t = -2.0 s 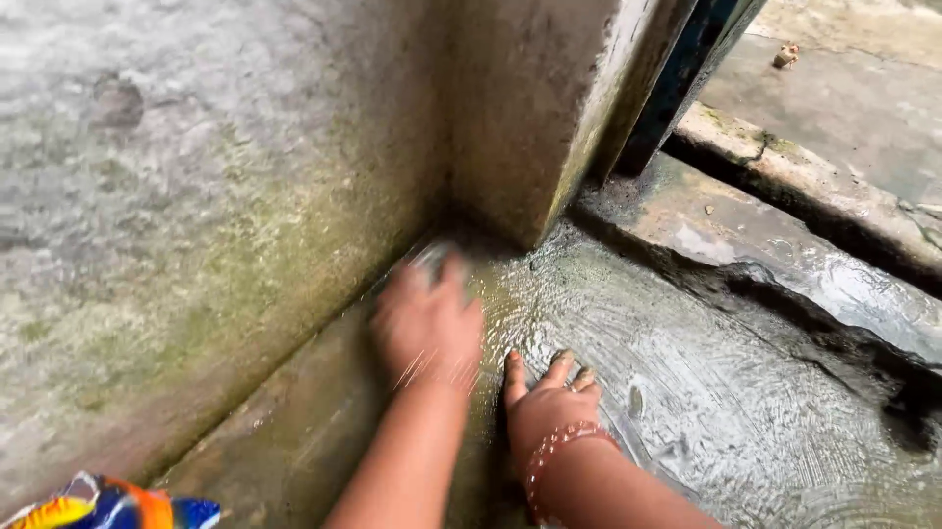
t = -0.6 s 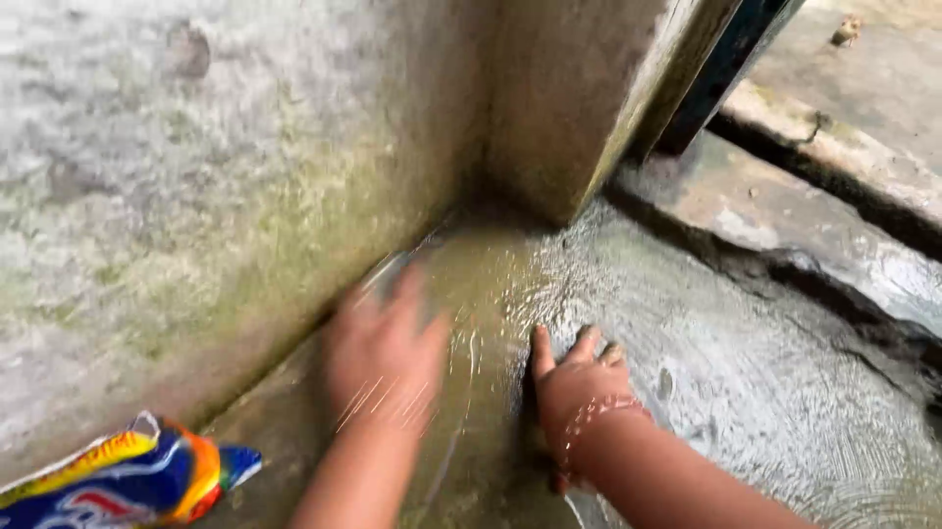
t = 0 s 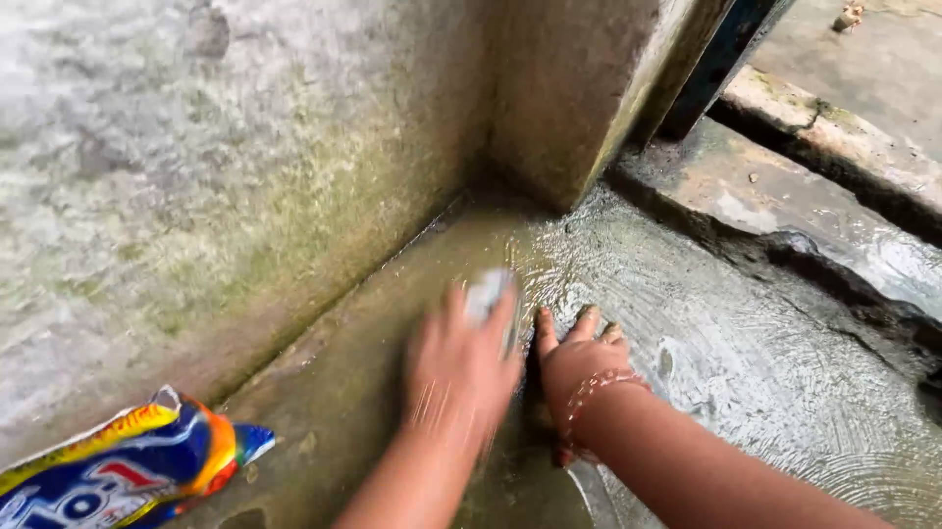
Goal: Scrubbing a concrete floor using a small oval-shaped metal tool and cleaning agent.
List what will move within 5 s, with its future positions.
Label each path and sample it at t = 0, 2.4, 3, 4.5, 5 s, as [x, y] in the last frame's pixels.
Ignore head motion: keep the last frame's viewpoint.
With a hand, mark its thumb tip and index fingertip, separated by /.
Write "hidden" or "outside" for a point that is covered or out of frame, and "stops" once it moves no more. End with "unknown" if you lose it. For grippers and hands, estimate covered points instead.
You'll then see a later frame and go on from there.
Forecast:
small oval grey scrub brush: [489, 306] [389, 272] [409, 280] hidden [431, 280]
left hand: [506, 363]/[505, 284] [416, 311]/[396, 252] [435, 324]/[391, 248] unknown
right hand: [561, 463]/[543, 303] [615, 433]/[620, 371] [445, 303]/[452, 263] [514, 379]/[499, 329] [578, 501]/[514, 354]

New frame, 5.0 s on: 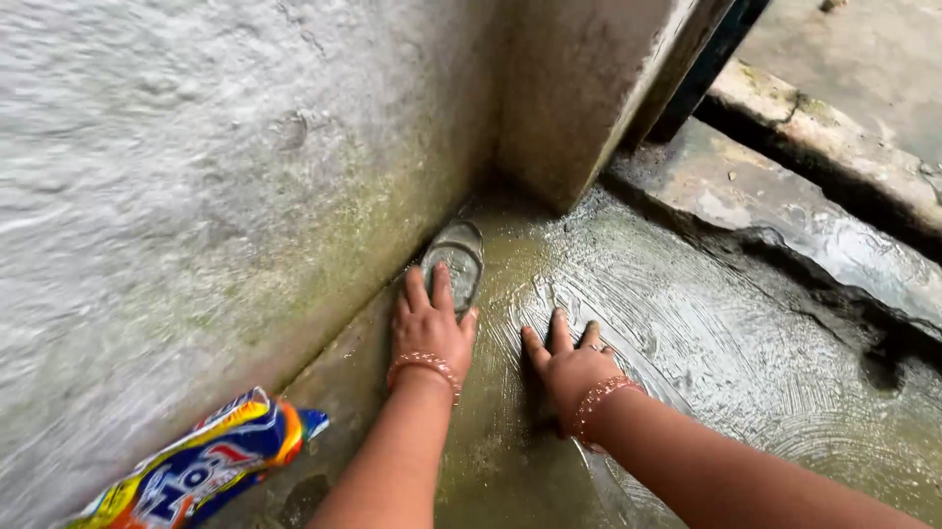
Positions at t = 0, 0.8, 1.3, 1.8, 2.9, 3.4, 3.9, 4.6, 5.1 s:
small oval grey scrub brush: [452, 267] [458, 277] [528, 212] [500, 215] [501, 218] [461, 261] [485, 222] [462, 261] [490, 248]
left hand: [472, 313]/[435, 264] [481, 417]/[450, 335] [483, 411]/[450, 300] [487, 410]/[457, 297] [478, 401]/[455, 290] stops
right hand: [582, 443]/[526, 328] [489, 313]/[532, 253] [488, 255]/[535, 197] [487, 256]/[516, 198] [486, 264]/[491, 205] [472, 281]/[476, 224] [477, 262]/[489, 210] [476, 280]/[479, 223] [489, 285]/[493, 227]

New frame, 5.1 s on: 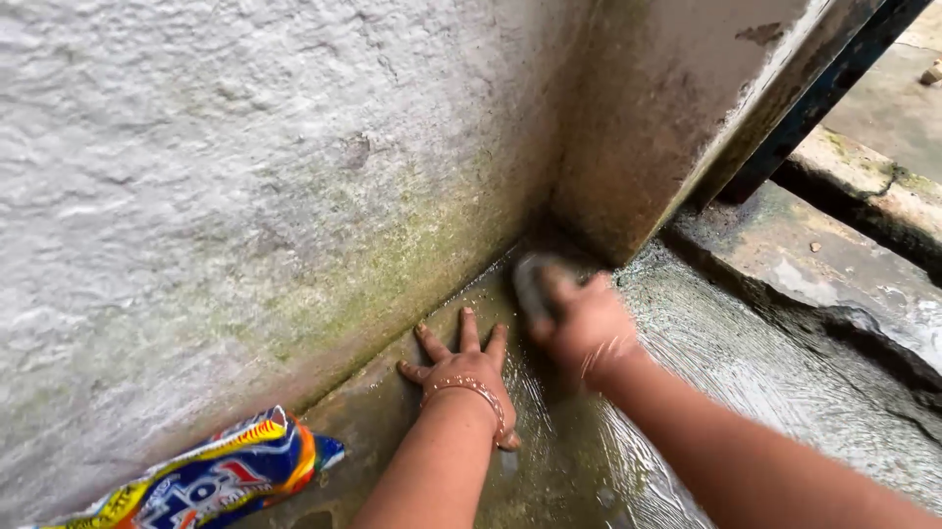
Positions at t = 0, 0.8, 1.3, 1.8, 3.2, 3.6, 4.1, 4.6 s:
small oval grey scrub brush: [543, 289] [589, 289] [549, 353] [608, 300] [553, 426] [570, 405] [562, 364] [455, 474]
left hand: [510, 449]/[499, 325] [510, 447]/[499, 324] [510, 447]/[499, 320] [515, 450]/[502, 324] [506, 444]/[499, 324] [501, 449]/[494, 325] outside/[458, 481] outside/[457, 518]
right hand: [538, 328]/[547, 269] [565, 332]/[574, 280] [565, 368]/[562, 302] [582, 345]/[593, 288] [568, 447]/[541, 376] [573, 450]/[565, 378] [555, 414]/[553, 349] [487, 493]/[460, 413]

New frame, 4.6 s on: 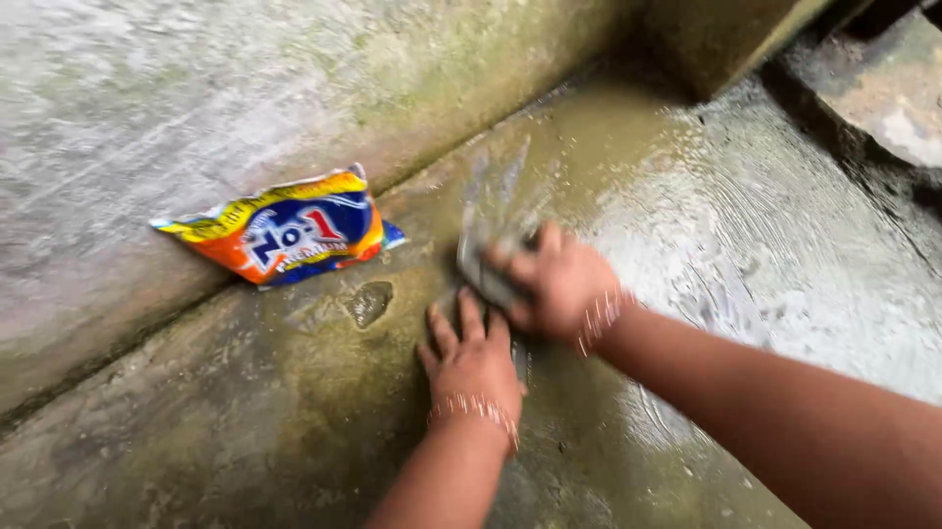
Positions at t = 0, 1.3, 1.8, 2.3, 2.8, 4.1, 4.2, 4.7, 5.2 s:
small oval grey scrub brush: [495, 270] [513, 278] [504, 291] [432, 344] [403, 301] [377, 425] [373, 392] [423, 312] [467, 363]
left hand: [515, 392]/[492, 304] [430, 492]/[398, 370] [431, 471]/[403, 356] [425, 469]/[393, 380] outside/[375, 478] outside/[382, 507] outside/[381, 503] [386, 458]/[365, 399] [478, 418]/[454, 316]
right hand: [521, 290]/[507, 220] [514, 341]/[496, 277] [519, 337]/[489, 272] [469, 392]/[414, 345] [423, 367]/[392, 311] [420, 417]/[378, 380] [412, 394]/[371, 360] [453, 363]/[410, 317] [505, 424]/[441, 371]

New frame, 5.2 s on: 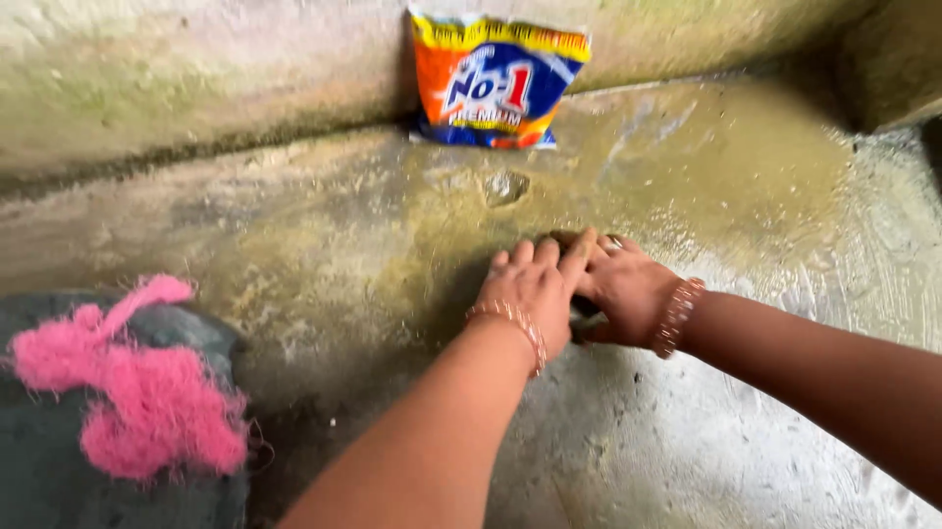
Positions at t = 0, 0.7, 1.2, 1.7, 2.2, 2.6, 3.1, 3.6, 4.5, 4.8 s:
small oval grey scrub brush: [571, 276] [591, 363] [518, 402] [406, 288] [409, 274] [429, 396] [252, 371] [140, 427] outside [152, 514]
left hand: [565, 326]/[583, 226] [560, 389]/[534, 317] [497, 421]/[477, 372] [430, 351]/[388, 300] [447, 333]/[403, 281] [452, 447]/[435, 354] [294, 394]/[239, 344] [207, 441]/[111, 393] outside/[314, 520] outside/[131, 482]
right hand: [580, 345]/[538, 278] [643, 346]/[612, 227] [637, 348]/[613, 232] [637, 346]/[609, 228] [637, 346]/[608, 228] [636, 347]/[608, 229] [630, 348]/[596, 229] [466, 403]/[380, 315] [470, 392]/[365, 295] [480, 395]/[372, 297]

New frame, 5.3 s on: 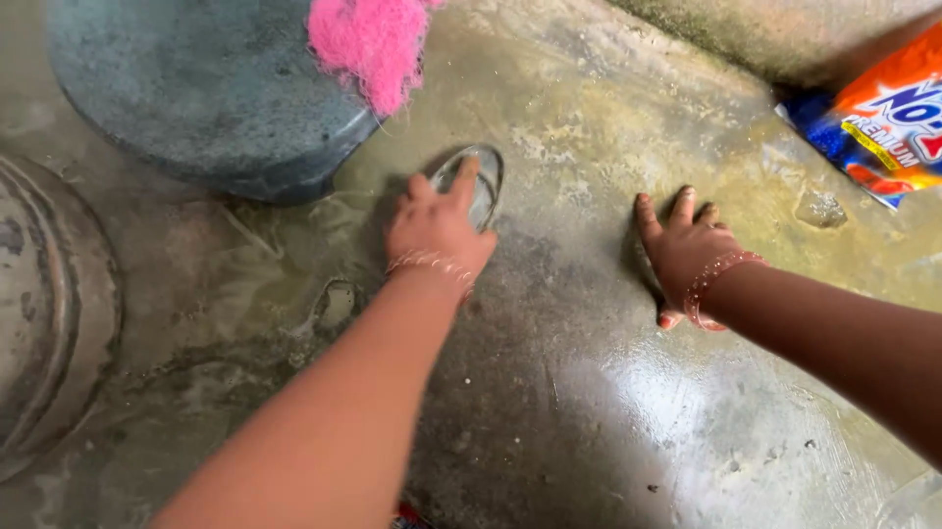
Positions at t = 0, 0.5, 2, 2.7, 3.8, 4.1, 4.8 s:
small oval grey scrub brush: [465, 191] [477, 180] [265, 329] [452, 411] [349, 412] [359, 470] [404, 279]
left hand: [493, 253]/[478, 177] [509, 260]/[505, 191] [337, 372]/[275, 314] [451, 441]/[412, 401] [349, 433]/[372, 367] [364, 472]/[370, 392] [421, 315]/[408, 252]

